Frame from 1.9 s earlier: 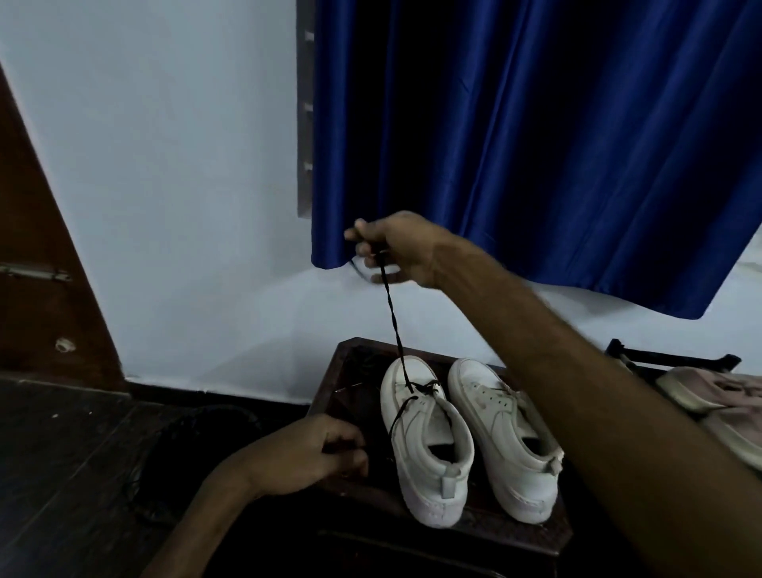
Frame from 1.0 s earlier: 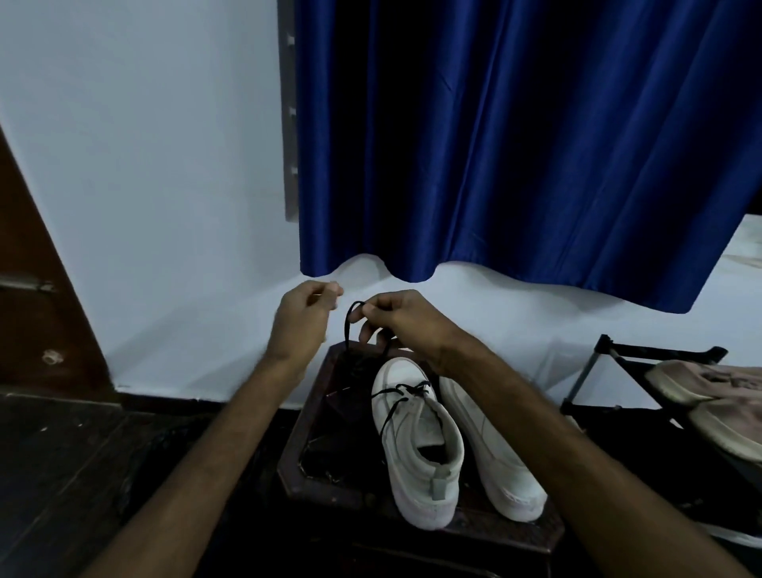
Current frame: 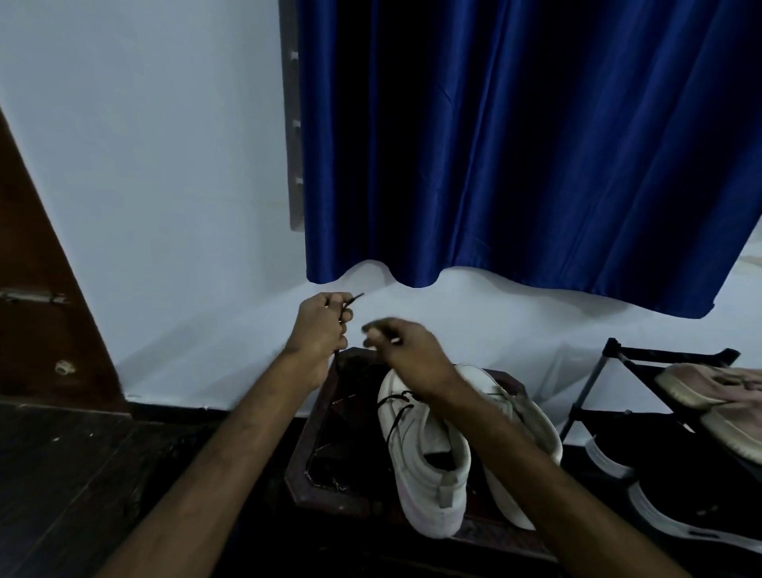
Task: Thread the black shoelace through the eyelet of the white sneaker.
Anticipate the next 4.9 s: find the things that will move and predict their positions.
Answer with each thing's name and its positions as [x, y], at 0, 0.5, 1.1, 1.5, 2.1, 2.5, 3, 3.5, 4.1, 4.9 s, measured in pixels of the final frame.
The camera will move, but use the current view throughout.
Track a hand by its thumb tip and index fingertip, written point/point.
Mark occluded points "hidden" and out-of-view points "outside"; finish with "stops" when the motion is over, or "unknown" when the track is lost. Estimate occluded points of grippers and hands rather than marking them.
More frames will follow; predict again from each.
white sneaker with black lace: [424, 454] [424, 454] [434, 456] [436, 455] [404, 450] [399, 448] [407, 452] [403, 451] stops
black shoelace: [339, 352] [396, 396] [419, 392] [425, 394] [426, 394] [435, 399] [436, 404] [432, 409] [425, 400] [422, 402]
left hand: [334, 299]/[355, 299] [383, 315]/[389, 343] [424, 392]/[429, 395] [439, 400]/[442, 400] [428, 401]/[432, 402] [441, 404]/[434, 412] [429, 413]/[426, 409] [424, 415]/[422, 408] [433, 420]/[415, 364] [433, 421]/[403, 361]
right hand: [369, 329]/[361, 331] [385, 324]/[393, 323] [459, 394]/[477, 419] [466, 392]/[480, 417] [448, 399]/[436, 416] [436, 409]/[438, 411] [448, 405]/[451, 419] [441, 435]/[449, 434] [438, 410]/[446, 411] [450, 459]/[447, 447]

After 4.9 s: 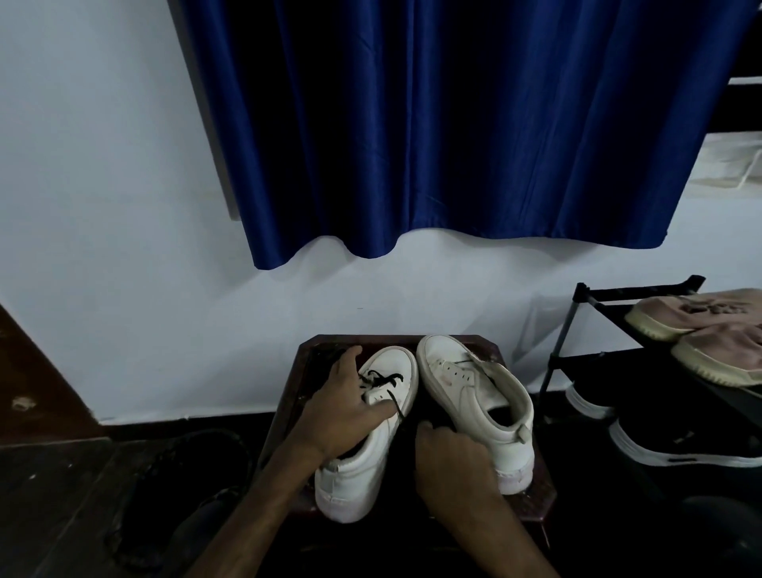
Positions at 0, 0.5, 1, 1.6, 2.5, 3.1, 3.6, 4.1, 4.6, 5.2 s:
white sneaker with black lace: [367, 436] [366, 436] [364, 437] [383, 436] [383, 436] [383, 436] [383, 436] [383, 436] [383, 437] [395, 438]
black shoelace: [387, 384] [385, 383] [381, 381] [382, 379] [411, 366] [431, 377] [400, 375] [407, 380] [376, 382] [369, 382]
left hand: [396, 403]/[363, 343] [398, 402]/[360, 349] [349, 390]/[354, 408] [325, 382]/[347, 392] [321, 331]/[320, 323] [394, 305]/[406, 295] [394, 304]/[381, 289] [388, 357]/[367, 359] [355, 394]/[349, 410] [351, 390]/[369, 401]
right hand: [421, 438]/[418, 425] [423, 436]/[416, 428] [404, 401]/[408, 385] [397, 376]/[412, 369] [435, 184]/[424, 129] [419, 257]/[415, 222] [404, 288]/[392, 288] [407, 336]/[408, 342] [385, 380]/[382, 381] [379, 387]/[378, 391]

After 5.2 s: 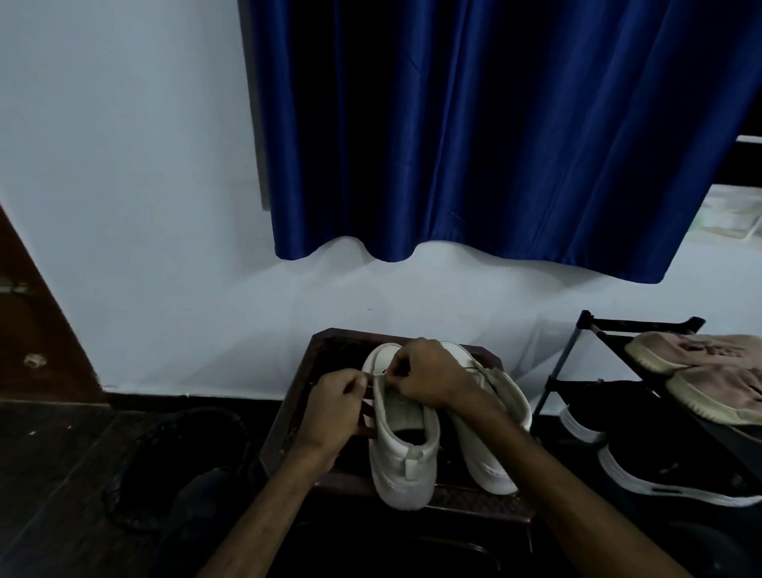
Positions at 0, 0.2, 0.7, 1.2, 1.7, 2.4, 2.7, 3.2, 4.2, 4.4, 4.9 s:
black shoelace: [381, 374] [383, 375] [358, 385] [361, 384] [374, 387] [398, 378] [365, 390] [363, 369] [371, 369] [371, 377] [316, 345]
left hand: [363, 379]/[379, 391] [379, 387]/[381, 386] [295, 375]/[309, 372] [289, 360]/[284, 384] [324, 415]/[292, 454] [335, 454]/[317, 471] [339, 456]/[322, 470] [320, 392]/[316, 390] [290, 273]/[297, 272] [276, 281]/[276, 272] [285, 291]/[284, 285]
right hand: [390, 379]/[388, 384] [384, 366]/[412, 393] [390, 406]/[393, 377] [401, 405]/[415, 377] [394, 394]/[398, 373] [313, 374]/[304, 368] [309, 337]/[306, 330] [349, 274]/[345, 280] [343, 289]/[350, 293] [317, 330]/[313, 342] [322, 354]/[315, 357]

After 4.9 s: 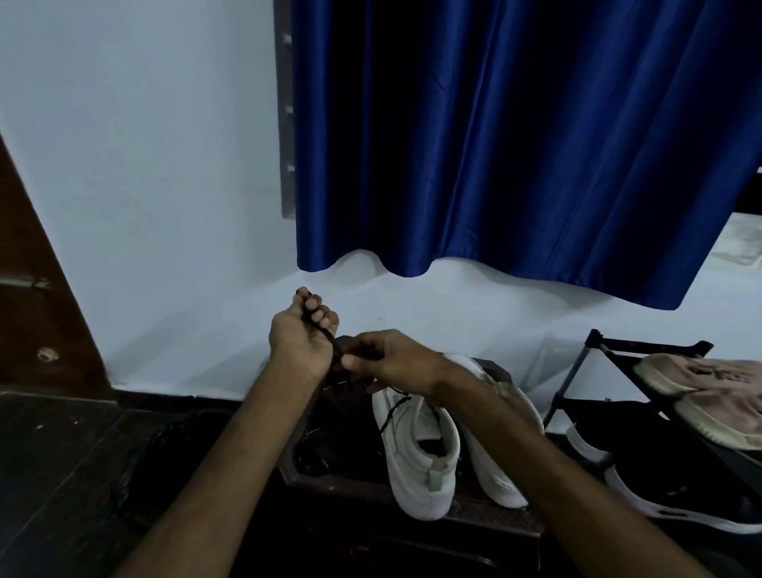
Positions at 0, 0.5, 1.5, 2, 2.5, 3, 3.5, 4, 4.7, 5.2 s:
white sneaker with black lace: [417, 441] [417, 441] [425, 438] [424, 439] [423, 439] [423, 440] [393, 437] stops
black shoelace: [337, 352] [390, 388] [421, 381] stops
left hand: [308, 298]/[309, 292] [303, 326]/[311, 341] [432, 380]/[432, 392] [431, 380]/[423, 401] [433, 380]/[427, 398] [438, 385]/[430, 398] [430, 394]/[417, 400] [417, 393]/[412, 397] [416, 400]/[406, 395] [416, 401]/[413, 397]
right hand: [343, 360]/[337, 363] [381, 335]/[380, 338] [450, 386]/[454, 406] [452, 392]/[449, 411] [452, 394]/[450, 411] [451, 393]/[443, 405] [434, 411]/[425, 412] [429, 399]/[425, 399] [418, 394]/[425, 398] [416, 388]/[430, 396]

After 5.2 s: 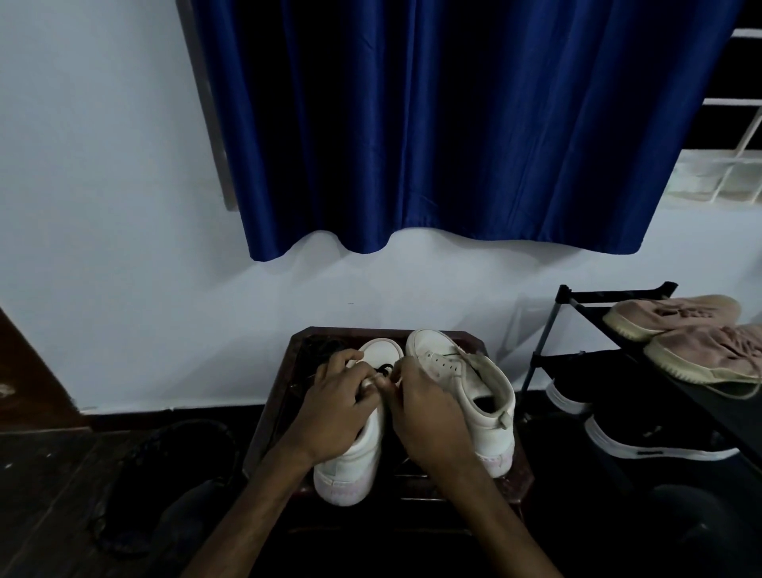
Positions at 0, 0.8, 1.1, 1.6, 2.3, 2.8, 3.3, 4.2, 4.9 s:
white sneaker with black lace: [358, 427] [364, 421] [365, 419] [364, 418] [363, 419] [373, 408] stops
black shoelace: [383, 371] [381, 378] [373, 372] [370, 372] [371, 376] [371, 362] [376, 359] [408, 365] [387, 359]
left hand: [380, 387]/[380, 382] [378, 391]/[375, 374] [379, 386]/[359, 349] [374, 381]/[347, 339] [372, 381]/[345, 347] [350, 380]/[360, 382] [337, 309]/[348, 314] [315, 373]/[321, 368] [359, 327]/[368, 318]
right hand: [380, 374]/[396, 379] [399, 409]/[403, 410] [387, 383]/[390, 377] [389, 385]/[389, 376] [414, 420]/[407, 410] [394, 372]/[400, 384] [412, 309]/[401, 310] [420, 270]/[415, 268] [381, 339]/[377, 323]

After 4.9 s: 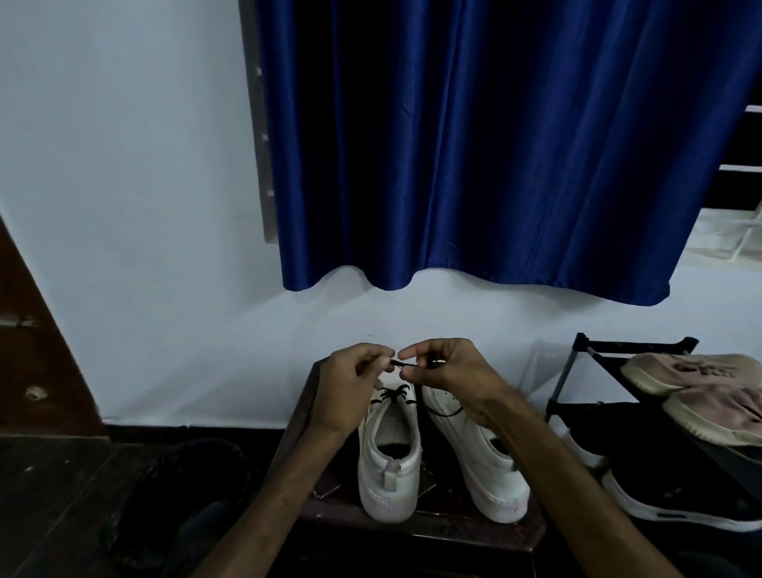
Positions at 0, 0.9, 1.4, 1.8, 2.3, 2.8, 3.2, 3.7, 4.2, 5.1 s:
white sneaker with black lace: [389, 445] [389, 445] [389, 444] [389, 446] [407, 446] [400, 444] [400, 444] [401, 442] [407, 436] [407, 436]
black shoelace: [405, 393] [406, 396] [394, 390] [382, 394] [390, 396] [375, 417] [371, 417] [377, 406] [377, 406] [353, 374]
left hand: [383, 360]/[391, 353] [394, 383]/[386, 381] [366, 399]/[373, 409] [368, 396]/[378, 404] [378, 407]/[388, 416] [289, 381]/[286, 388] [350, 472]/[325, 515] [362, 481]/[325, 512] [350, 502]/[318, 525] [362, 446]/[366, 423]
right hand: [403, 374]/[400, 359] [406, 363]/[405, 370] [385, 394]/[389, 395] [376, 395]/[383, 393] [386, 402]/[401, 404] [404, 429]/[415, 389] [406, 426]/[420, 392] [404, 414]/[420, 383] [310, 458]/[322, 424] [373, 271]/[366, 272]

